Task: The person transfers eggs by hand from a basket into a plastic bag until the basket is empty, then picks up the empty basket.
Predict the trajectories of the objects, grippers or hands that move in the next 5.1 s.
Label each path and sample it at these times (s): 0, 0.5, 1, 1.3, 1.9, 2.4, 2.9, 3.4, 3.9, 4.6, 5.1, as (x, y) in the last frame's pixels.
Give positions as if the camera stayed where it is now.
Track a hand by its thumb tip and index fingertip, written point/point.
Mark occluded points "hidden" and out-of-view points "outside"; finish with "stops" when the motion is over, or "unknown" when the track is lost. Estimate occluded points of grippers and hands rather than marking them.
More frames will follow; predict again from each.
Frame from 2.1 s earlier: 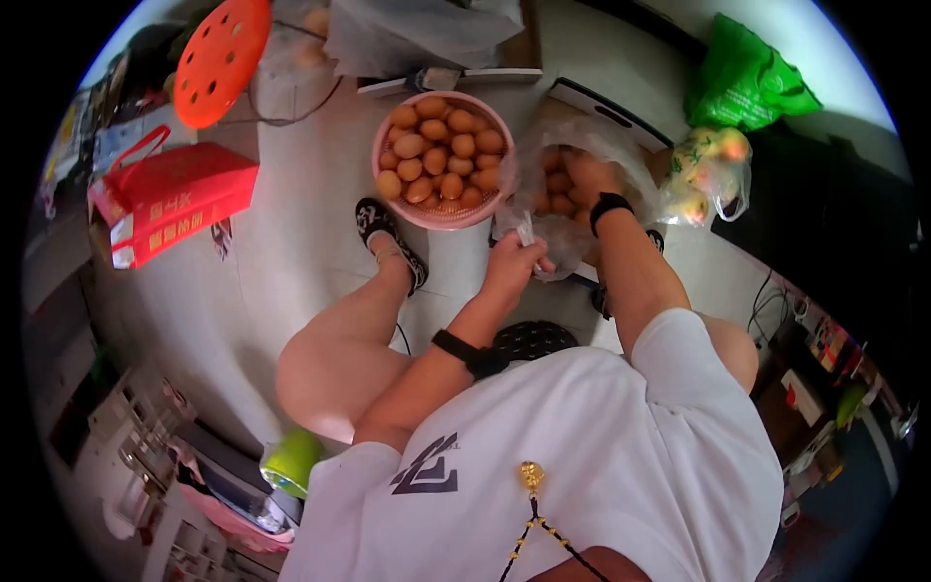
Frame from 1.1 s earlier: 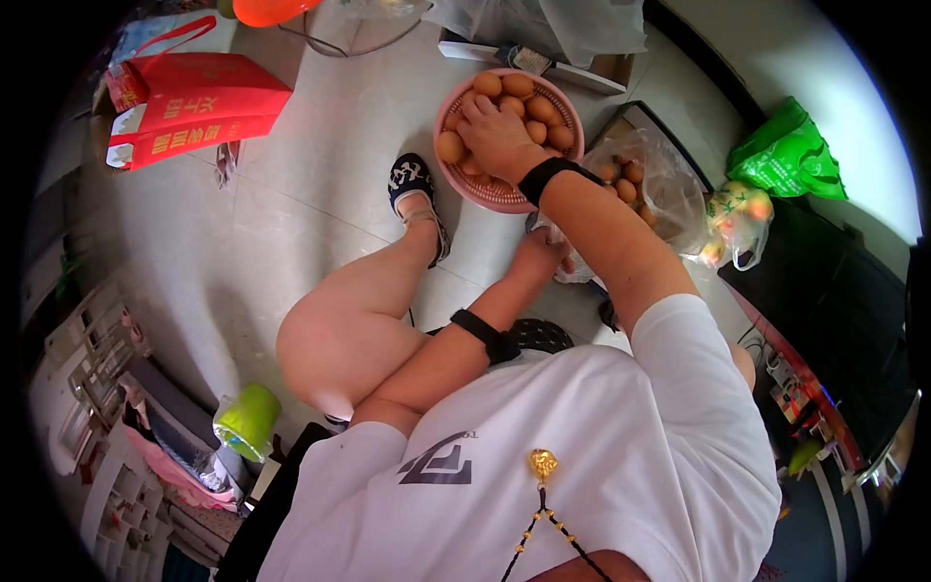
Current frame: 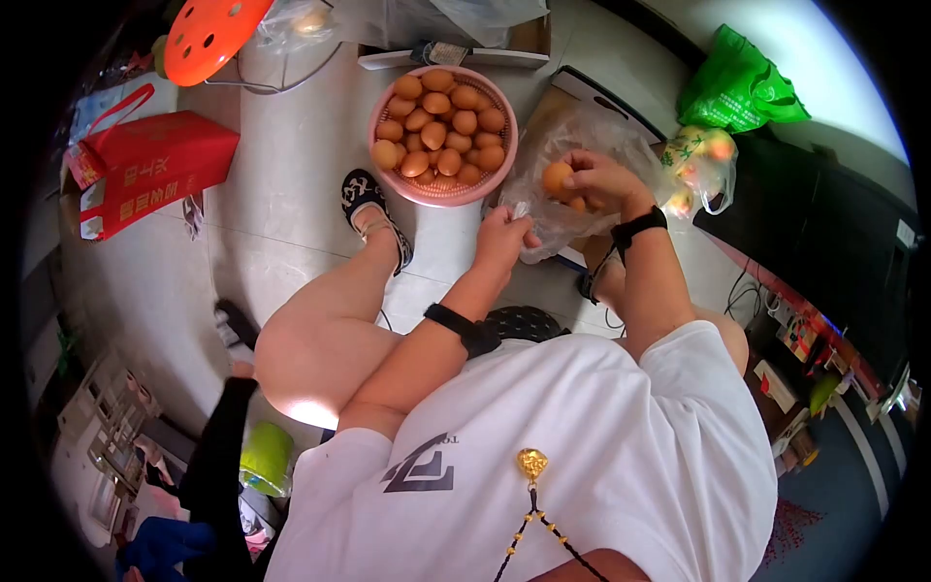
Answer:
clear plastic bag of eggs: (582, 175) (582, 176) (595, 174) (588, 173) (593, 185) (575, 203) (581, 170) (582, 171) (587, 172) (593, 171) (585, 183)
handful of brown eggs: (560, 180) (588, 180) (610, 165) (605, 176) hidden hidden hidden hidden hidden hidden hidden
handful of brown eggs: hidden hidden hidden (385, 147) (385, 147) (385, 147) (385, 147) (388, 135) (391, 134) (418, 142) (567, 175)
left hand: (525, 218)/(525, 217) (493, 194)/(502, 199) (558, 211)/(560, 223) (558, 215)/(559, 225) (562, 224)/(562, 233) (555, 245)/(553, 247) (530, 239)/(524, 218) (509, 232)/(512, 219) (492, 231)/(500, 224) (514, 227)/(515, 227) (501, 212)/(509, 221)
right hand: (566, 177)/(558, 167) (601, 180)/(586, 169) (607, 148)/(610, 150) (607, 151)/(616, 155) (642, 117)/(632, 119) (530, 148)/(534, 150) (386, 171)/(369, 151) (384, 163)/(378, 143) (387, 162)/(380, 141) (418, 162)/(420, 125) (561, 185)/(576, 162)

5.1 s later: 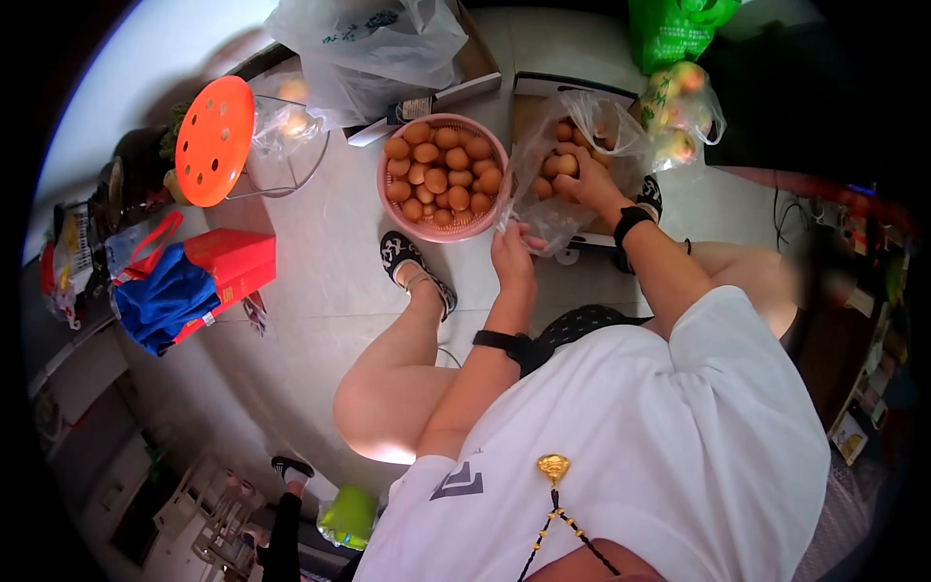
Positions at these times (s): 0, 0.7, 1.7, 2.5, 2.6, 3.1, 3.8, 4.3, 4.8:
clear plastic bag of eggs: (573, 166) (550, 148) (564, 167) (556, 162) (556, 161) (553, 190) (552, 178) (552, 185) (548, 188)
handful of brown eggs: hidden hidden hidden (430, 184) (427, 184) (487, 185) (552, 161) hidden hidden
left hand: (512, 222)/(523, 227) (555, 219)/(565, 228) (538, 230)/(545, 232) (530, 234)/(539, 239) (531, 234)/(539, 240) (530, 234)/(537, 237) (531, 231)/(538, 237) (532, 233)/(540, 239) (523, 234)/(531, 239)
right hand: (557, 178)/(562, 152) (533, 180)/(537, 171) (478, 178)/(485, 173) (436, 189)/(428, 181) (431, 190)/(423, 181) (480, 183)/(477, 175) (541, 152)/(557, 150) (494, 160)/(501, 153) (398, 151)/(374, 151)

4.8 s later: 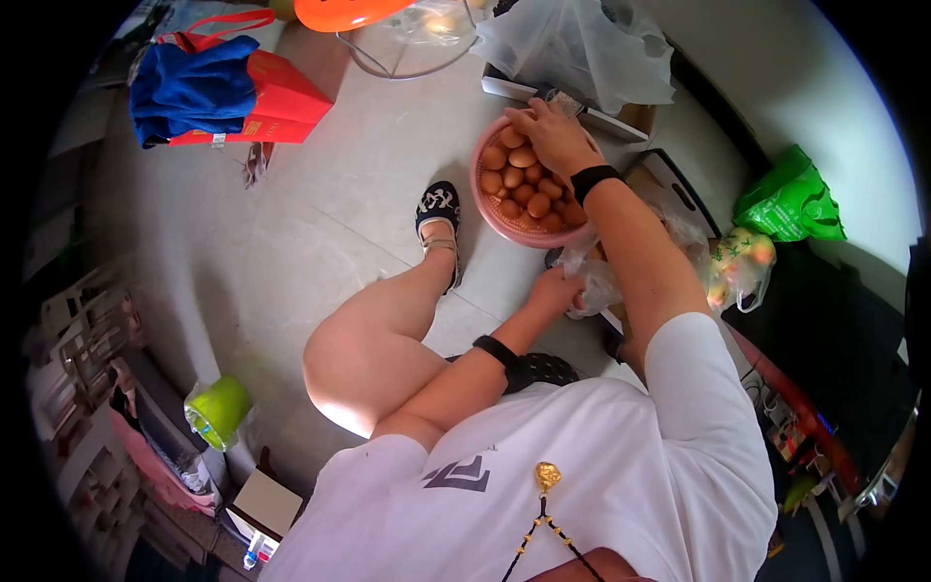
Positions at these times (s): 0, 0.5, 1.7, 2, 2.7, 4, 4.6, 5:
clear plastic bag of eggs: (626, 262) (612, 260) (653, 253) (653, 253) (646, 249) (647, 246) (649, 254) (641, 268)
handful of brown eggs: (531, 125) (535, 123) (618, 258) (615, 257) (614, 252) hidden hidden hidden
handful of brown eggs: hidden hidden hidden hidden hidden (547, 199) (542, 201) (643, 276)
left hand: (579, 281)/(579, 288) (576, 278)/(578, 285) (611, 291)/(613, 301) (611, 292)/(612, 301) (607, 293)/(607, 300) (606, 313)/(609, 310) (605, 315)/(610, 311) (609, 299)/(610, 303)
right hand: (535, 131)/(515, 112) (546, 136)/(523, 117) (606, 280)/(597, 261) (603, 279)/(604, 263) (599, 268)/(602, 253) (547, 223)/(535, 192) (537, 216)/(545, 199) (639, 257)/(632, 253)

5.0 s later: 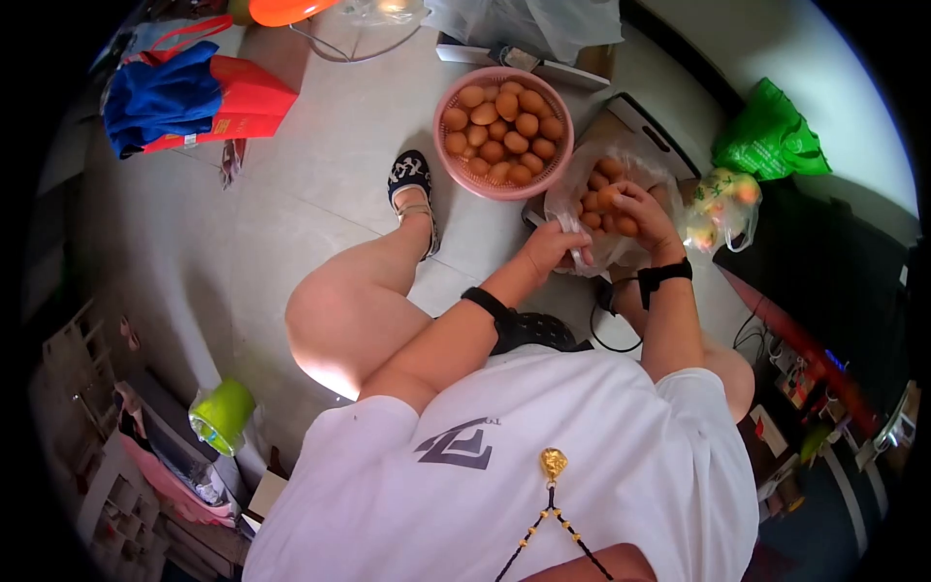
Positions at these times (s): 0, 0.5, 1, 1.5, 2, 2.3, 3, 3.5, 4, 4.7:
clear plastic bag of eggs: (614, 204) (612, 200) (614, 201) (611, 193) (609, 194) (589, 212) (585, 204) (589, 209) (614, 197) (615, 188)
handful of brown eggs: hidden hidden hidden (509, 81) (509, 81) (502, 86) (499, 89) (524, 89) (602, 192) (595, 183)
left hand: (585, 238)/(588, 243) (589, 235)/(589, 240) (589, 236)/(589, 241) (584, 238)/(584, 240) (583, 237)/(582, 241) (582, 238)/(583, 240) (574, 229)/(578, 230) (574, 231)/(578, 232) (577, 225)/(577, 227) (585, 225)/(588, 228)
right hand: (611, 193)/(605, 191) (598, 208)/(611, 195) (600, 210)/(614, 199) (710, 485)/(716, 515) (665, 536)/(644, 563) (495, 129)/(485, 111) (517, 109)/(495, 94) (528, 110)/(521, 81) (595, 199)/(596, 180) (591, 176)/(599, 158)

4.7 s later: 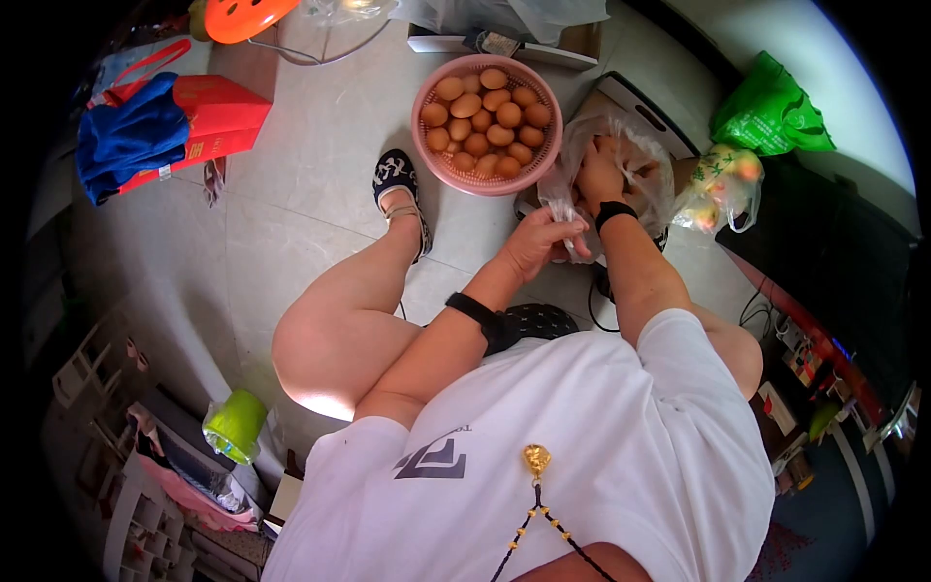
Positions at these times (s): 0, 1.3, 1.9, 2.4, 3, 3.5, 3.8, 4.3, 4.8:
handful of brown eggs: (515, 109) (500, 106) (517, 121) (604, 201) (629, 206) (623, 194) (623, 192) hidden hidden
left hand: (577, 223)/(582, 224) (566, 223)/(569, 225) (569, 224)/(571, 226) (572, 222)/(575, 225) (592, 239)/(595, 239) (592, 239)/(596, 239) (590, 238)/(594, 238) (586, 243)/(587, 246) (579, 247)/(585, 244)
right hand: (584, 163)/(591, 142) (508, 120)/(498, 113) (516, 122)/(515, 96) (605, 193)/(589, 177) (628, 196)/(636, 190) (620, 181)/(626, 179) (622, 172)/(629, 162) (523, 135)/(526, 133) (497, 134)/(494, 123)

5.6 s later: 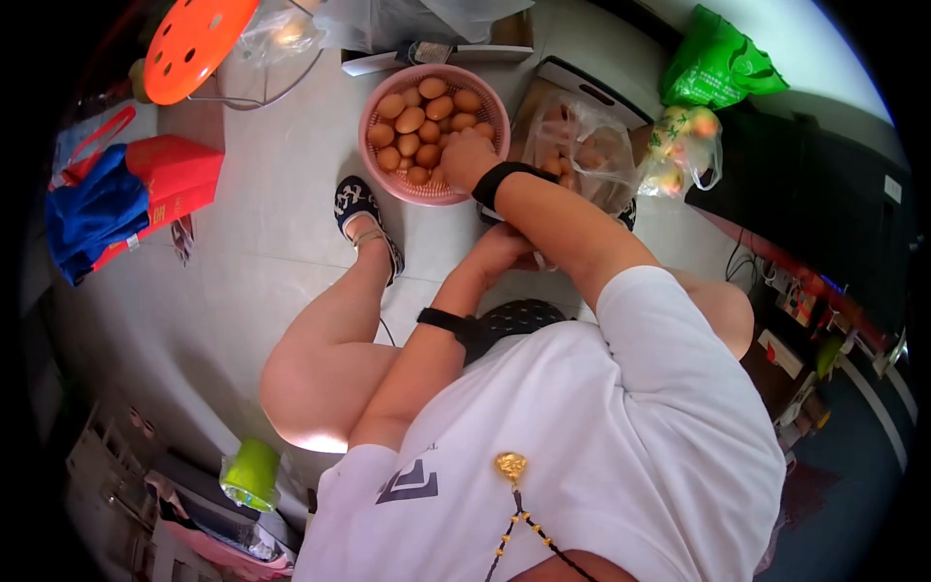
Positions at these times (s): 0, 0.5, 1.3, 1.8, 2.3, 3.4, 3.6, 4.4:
handful of brown eggs: (454, 145) (464, 147) (549, 179) (565, 152) (581, 170) hidden hidden hidden
right hand: (444, 171)/(456, 152) (461, 171)/(467, 157) (538, 187)/(546, 178) (559, 136)/(565, 135) (572, 150)/(582, 141) (499, 138)/(506, 133) (460, 153)/(461, 147) (462, 161)/(464, 154)

